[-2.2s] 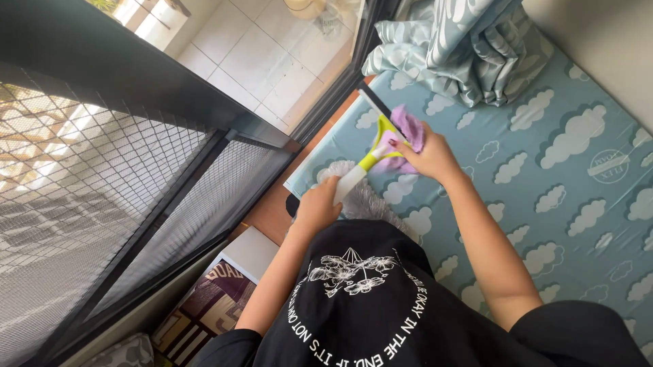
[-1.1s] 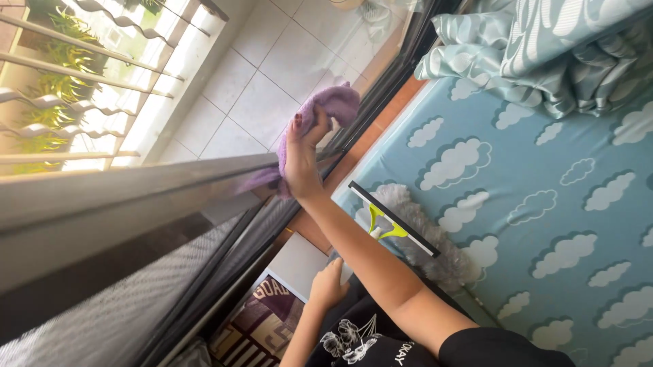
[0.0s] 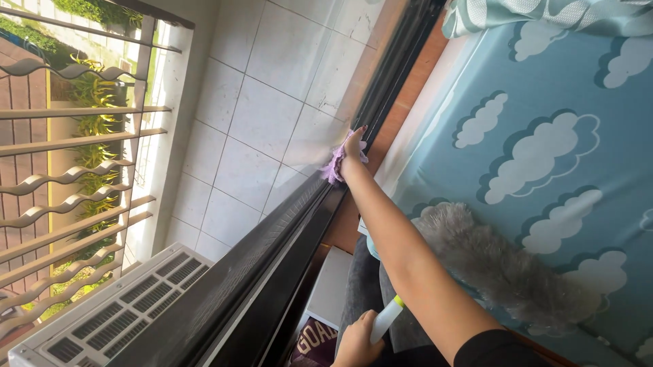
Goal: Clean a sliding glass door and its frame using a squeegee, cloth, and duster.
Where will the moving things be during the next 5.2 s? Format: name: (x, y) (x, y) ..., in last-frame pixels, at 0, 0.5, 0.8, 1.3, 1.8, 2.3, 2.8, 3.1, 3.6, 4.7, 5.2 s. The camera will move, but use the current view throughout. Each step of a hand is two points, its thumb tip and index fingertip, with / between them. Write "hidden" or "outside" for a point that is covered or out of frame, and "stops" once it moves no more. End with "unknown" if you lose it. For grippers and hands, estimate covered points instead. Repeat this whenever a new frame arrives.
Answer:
green and white squeegee: (397, 303) (398, 314) (391, 335) (396, 314) (400, 308) (501, 291) (567, 305) (582, 335) outside (387, 326) (386, 329)
purple cloth: (341, 158) (329, 171) (306, 210) (248, 331) outside (585, 354) (556, 360) (467, 306) (477, 193) (371, 68) (363, 110)
left hand: (380, 339)/(378, 320) (375, 354)/(372, 336) outside/(366, 348) (369, 360)/(360, 340) (389, 364)/(375, 333) outside/(497, 334) outside outside outside (361, 347)/(358, 336) unknown
right hand: (367, 127)/(360, 145) (347, 138)/(348, 152) (325, 183)/(326, 174) (254, 329)/(263, 323) outside outside/(601, 350) (597, 330)/(589, 306) (493, 308)/(473, 280) (515, 189)/(481, 160) (387, 44)/(390, 27) (385, 84)/(379, 79)

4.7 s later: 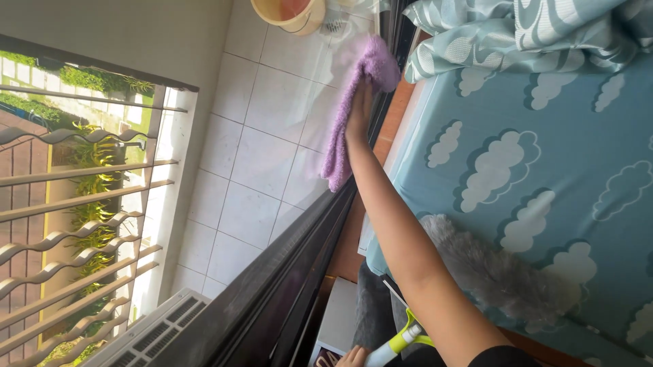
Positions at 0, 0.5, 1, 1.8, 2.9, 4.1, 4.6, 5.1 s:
green and white squeegee: (398, 343) (397, 347) (397, 352) outside outside outside outside outside
purple cloth: (353, 104) (352, 140) (344, 182) (562, 325) (449, 273) (305, 258) (320, 228) (336, 180)
right hand: (364, 84)/(365, 72) (368, 116)/(362, 113) (354, 160)/(347, 159) (622, 335)/(568, 280) (485, 254)/(450, 242) (302, 275)/(286, 257) (311, 242)/(301, 231) (327, 209)/(323, 203)

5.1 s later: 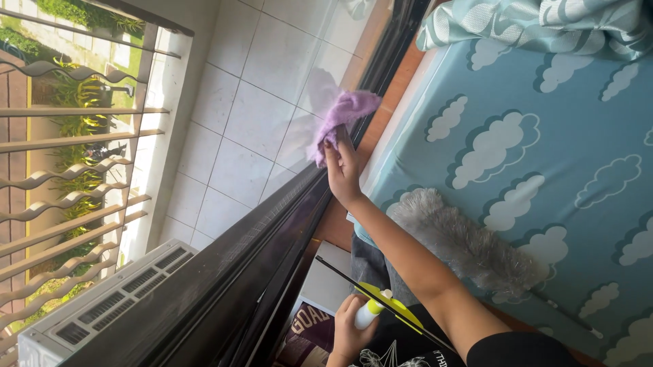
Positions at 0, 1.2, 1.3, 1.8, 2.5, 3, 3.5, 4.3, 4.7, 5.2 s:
green and white squeegee: (374, 306) (358, 306) (358, 304) (361, 308) (374, 298) (459, 300) (567, 287) hidden hidden hidden
purple cloth: (338, 120) (265, 162) (236, 144) (383, 10) (346, 182) (443, 212) (501, 283) hidden hidden (15, 232)
left hand: (375, 316)/(368, 304) (361, 315)/(349, 301) (362, 313)/(350, 300) (365, 314)/(355, 299) (376, 305)/(365, 288) (469, 326)/(467, 295) (564, 354)/(546, 297) unknown
right hand: (327, 148)/(324, 141) (232, 248)/(238, 182) (217, 239)/(221, 169) (362, 59)/(377, 28) (362, 190)/(350, 167) (471, 232)/(464, 213) outside outside unknown

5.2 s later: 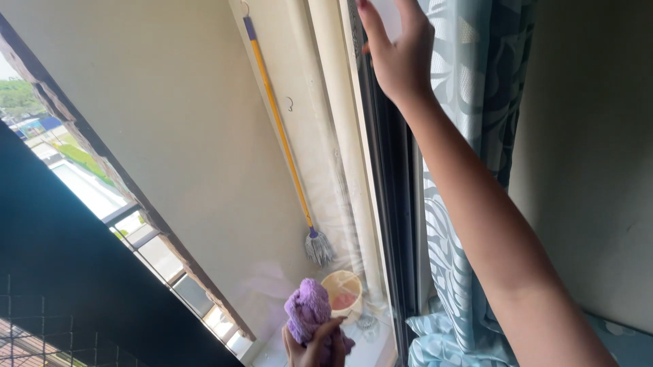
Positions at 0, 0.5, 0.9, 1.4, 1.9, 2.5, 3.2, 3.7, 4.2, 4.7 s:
green and white squeegee: (386, 12) outside (348, 16) (348, 14) (368, 116) (389, 102) (378, 148) (382, 178) (387, 219) (391, 248)
purple cloth: (311, 314) (325, 309) (331, 316) (324, 323) (333, 327) (327, 335) (306, 348) (305, 345) (317, 342) (321, 345)
left hand: (336, 332)/(339, 322) (354, 332)/(352, 323) (358, 341)/(357, 330) (354, 349)/(355, 338) (356, 355)/(363, 346) outside/(359, 353) outside/(339, 363) outside/(337, 361) outside/(349, 355) outside/(351, 362)
right hand: (364, 14)/outside outside (333, 26)/outside (355, 90)/(368, 43) (375, 180)/(386, 142) (401, 178)/(415, 142) (384, 207)/(395, 173) (386, 232)/(397, 200) (392, 267)/(401, 236) (396, 294)/(405, 264)

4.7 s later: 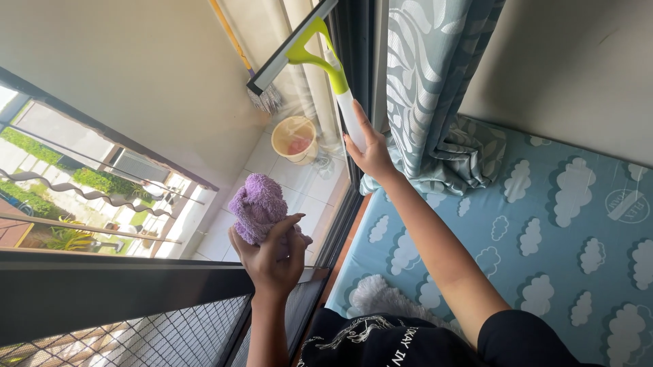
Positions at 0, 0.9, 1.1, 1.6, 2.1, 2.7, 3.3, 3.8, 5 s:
green and white squeegee: (339, 84) (356, 174) (374, 205) (388, 232) (361, 255) (378, 225) (351, 133) (337, 135) (336, 143)
purple cloth: (261, 208) (269, 209) (285, 201) (309, 200) (325, 226) (373, 255) (335, 287) (328, 279) (317, 268)
left hand: (295, 231)/(297, 219) (292, 237)/(297, 220) (295, 227)/(301, 202) (309, 225)/(305, 186) (329, 208)/(344, 196) (363, 248)/(365, 234) (325, 264)/(335, 261) (318, 255)/(325, 255) (310, 254)/(315, 254)
right hand: (346, 138)/(356, 102) (378, 217)/(377, 183) (400, 251)/(389, 223) (420, 283)/(402, 261) (396, 301)/(383, 273) (396, 275)/(403, 246) (368, 169)/(361, 157) (350, 156)/(342, 149) (346, 158)/(337, 154)

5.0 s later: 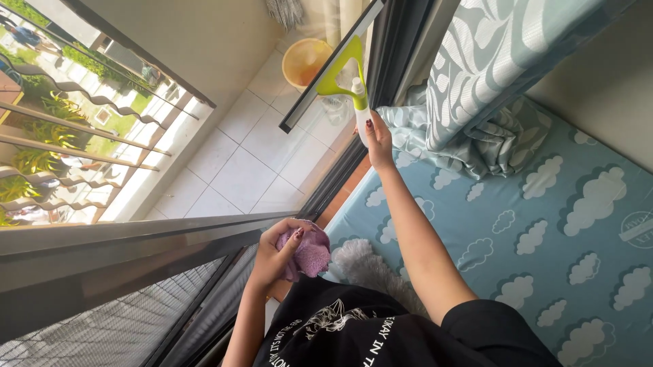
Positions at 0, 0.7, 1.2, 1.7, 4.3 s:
green and white squeegee: (360, 101) (369, 120) (380, 160) (335, 239) (284, 266)
purple cloth: (307, 251) (300, 251) (315, 234) (373, 233) (329, 173)
left hand: (302, 234)/(308, 233) (294, 237)/(299, 236) (310, 227)/(313, 213) (357, 243)/(362, 226) (295, 284)/(299, 270)
right hand: (368, 124)/(358, 113) (379, 136)/(369, 136) (384, 181)/(370, 184) (371, 247)/(356, 241) (338, 166)/(332, 166)

